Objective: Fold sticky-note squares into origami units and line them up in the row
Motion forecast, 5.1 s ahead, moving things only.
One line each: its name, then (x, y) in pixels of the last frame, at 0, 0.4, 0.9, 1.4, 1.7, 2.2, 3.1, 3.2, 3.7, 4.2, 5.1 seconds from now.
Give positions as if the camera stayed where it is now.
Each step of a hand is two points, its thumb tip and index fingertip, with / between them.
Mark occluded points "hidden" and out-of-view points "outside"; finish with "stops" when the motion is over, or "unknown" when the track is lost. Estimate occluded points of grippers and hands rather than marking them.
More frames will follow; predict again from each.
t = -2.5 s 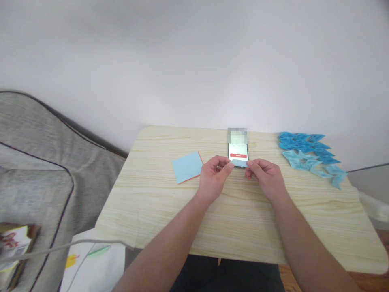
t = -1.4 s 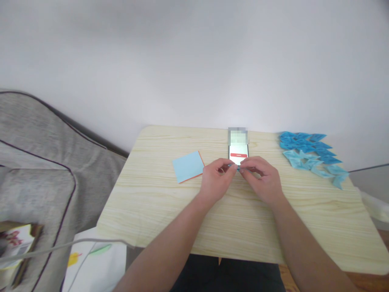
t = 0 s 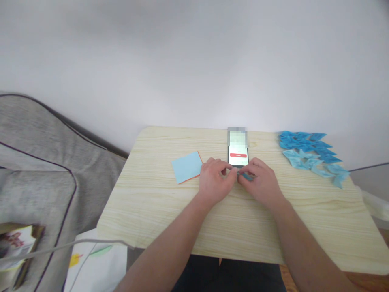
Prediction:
light blue origami unit: (241, 172) (241, 175) (242, 176) (240, 176) (239, 175) (240, 177) (240, 176) (240, 176) (240, 177) (241, 182) (275, 203)
left hand: (235, 170)/(234, 172) (235, 173)/(236, 175) (233, 175)/(236, 175) (233, 176)/(236, 175) (232, 174)/(235, 175) (232, 174)/(234, 175) (232, 174)/(235, 174) (232, 174)/(235, 174) (232, 174)/(235, 175) (232, 175)/(235, 175) (251, 193)/(251, 188)
right hand: (240, 175)/(239, 175) (239, 176)/(239, 178) (240, 175)/(239, 178) (238, 177)/(239, 179) (241, 175)/(241, 176) (239, 178)/(239, 179) (238, 177)/(238, 178) (238, 177)/(238, 178) (239, 178)/(239, 180) (239, 177)/(238, 177) (273, 186)/(268, 185)

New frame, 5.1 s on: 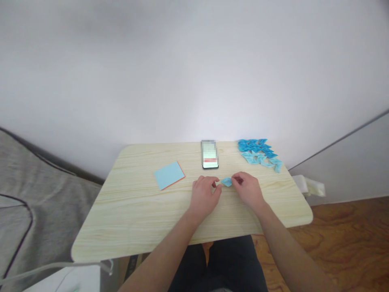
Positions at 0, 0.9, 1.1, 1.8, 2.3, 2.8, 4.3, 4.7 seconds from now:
light blue origami unit: (227, 182) (273, 168) stops
light blue sticky-note sheet: (168, 174) (168, 174) (168, 174) (169, 174) (168, 173) (167, 174) (203, 217) (205, 214)
left hand: (219, 185)/(219, 182) (170, 183)/(167, 176) (170, 184)/(167, 178) (168, 184)/(168, 180) (166, 183)/(168, 183) (167, 183)/(167, 184) (206, 234)/(209, 232) (196, 225)/(199, 223)
right hand: (235, 178)/(232, 179) (276, 165)/(277, 166) (280, 165)/(280, 165) (270, 178)/(271, 177) (230, 188)/(230, 188) (177, 194)/(173, 177) (215, 227)/(209, 226) (219, 223)/(212, 219)

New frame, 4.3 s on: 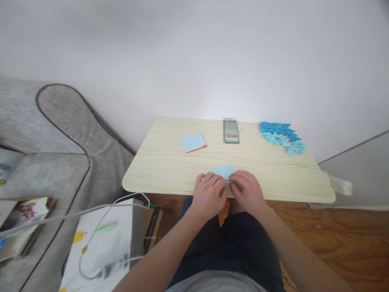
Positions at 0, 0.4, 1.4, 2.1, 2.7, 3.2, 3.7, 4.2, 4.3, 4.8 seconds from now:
light blue sticky-note sheet: (223, 174) (225, 172) (231, 173) (228, 172) stops
left hand: (225, 187)/(227, 186) (216, 179)/(219, 179) (225, 179)/(225, 175) (220, 179)/(220, 168) (217, 182)/(220, 176) (218, 185)/(223, 177) (218, 184)/(224, 176) (220, 182)/(224, 174) (221, 180)/(225, 173) (221, 178)/(224, 171)
right hand: (233, 184)/(228, 182) (236, 181)/(231, 176) (237, 176)/(238, 174) (236, 173)/(237, 170) (232, 170)/(235, 171) (231, 171)/(234, 170) (231, 170)/(234, 170) (231, 171)/(233, 170) (231, 170)/(233, 170) (232, 171)/(234, 167)

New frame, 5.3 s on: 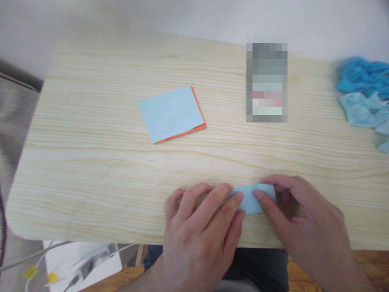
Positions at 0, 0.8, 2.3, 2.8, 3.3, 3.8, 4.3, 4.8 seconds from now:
light blue sticky-note sheet: (251, 199) (251, 199) (254, 203) (257, 207) (259, 207) (270, 214) (276, 235) (289, 242)
left hand: (237, 213)/(244, 198) (237, 212)/(243, 197) (241, 220)/(246, 202) (241, 225)/(247, 204) (247, 229)/(251, 212) (248, 226)/(255, 218) (256, 227)/(254, 216) (299, 250)/(302, 225)
right hand: (261, 193)/(266, 182) (264, 199)/(266, 198) (283, 214)/(275, 201) (267, 213)/(278, 203) (279, 218)/(280, 208) (290, 224)/(285, 223) (303, 237)/(295, 214) (299, 252)/(290, 238)

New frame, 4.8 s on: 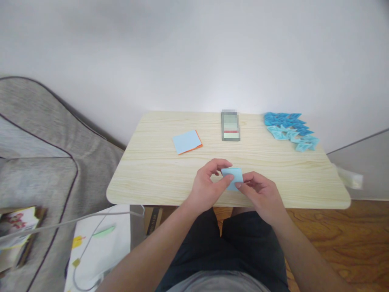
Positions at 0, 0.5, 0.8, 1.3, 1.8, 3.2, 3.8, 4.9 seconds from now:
left hand: (232, 176)/(232, 167) (223, 188)/(228, 187) (224, 193)/(226, 194) (226, 195)/(228, 195) (228, 187)/(231, 182) (230, 187)/(228, 186) (229, 186)/(226, 184) (225, 188)/(221, 183)
right hand: (239, 183)/(239, 183) (240, 191)/(235, 191) (237, 194)/(232, 192) (237, 193)/(232, 191) (243, 194)/(241, 186) (245, 184)/(247, 182) (243, 187)/(247, 185) (238, 192)/(241, 186)

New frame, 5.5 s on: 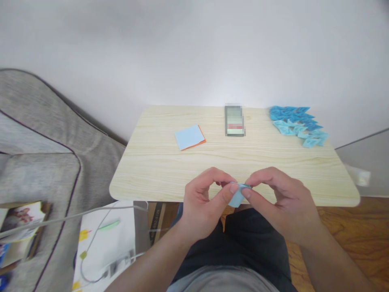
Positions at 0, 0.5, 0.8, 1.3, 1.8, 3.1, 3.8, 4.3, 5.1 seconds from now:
light blue sticky-note sheet: (238, 195) (240, 191) (241, 192) (240, 191) (242, 191) (238, 188) (234, 181) (240, 180) (244, 188)
left hand: (237, 188)/(236, 185) (235, 188)/(237, 184) (236, 189)/(237, 183) (234, 191)/(236, 186) (234, 191)/(237, 187) (234, 181)/(233, 181) (228, 176)/(226, 176) (237, 187)/(236, 180) (234, 189)/(240, 183)
right hand: (246, 192)/(248, 185) (247, 192)/(246, 186) (247, 193)/(246, 185) (249, 197)/(247, 191) (251, 196)/(249, 188) (247, 187)/(246, 190) (239, 192)/(237, 200) (248, 182)/(247, 180) (251, 184)/(247, 177)

